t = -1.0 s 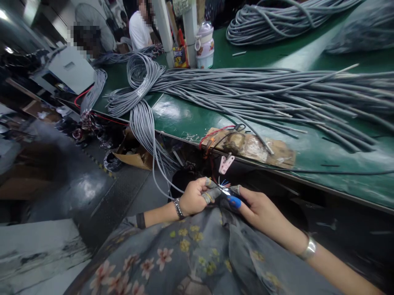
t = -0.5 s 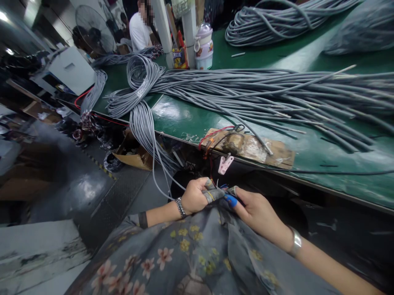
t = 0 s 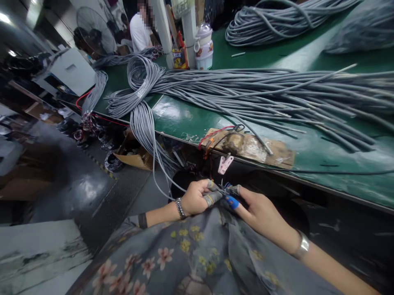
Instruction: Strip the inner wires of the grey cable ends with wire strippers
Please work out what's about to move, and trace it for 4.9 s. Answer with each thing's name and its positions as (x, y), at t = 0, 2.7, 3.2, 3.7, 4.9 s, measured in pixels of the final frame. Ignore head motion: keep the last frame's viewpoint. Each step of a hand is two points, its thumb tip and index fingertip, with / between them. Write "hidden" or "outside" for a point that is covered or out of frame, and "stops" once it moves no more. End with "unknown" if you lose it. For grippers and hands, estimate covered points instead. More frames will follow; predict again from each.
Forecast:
wire strippers: (229, 192) hidden (342, 152) stops
grey cable: hidden (201, 142) (208, 192) (202, 195) (210, 189)
left hand: (227, 196)/(219, 195) (192, 146)/(183, 151) (180, 194)/(173, 191) (199, 195)/(196, 189) (210, 191)/(213, 193)

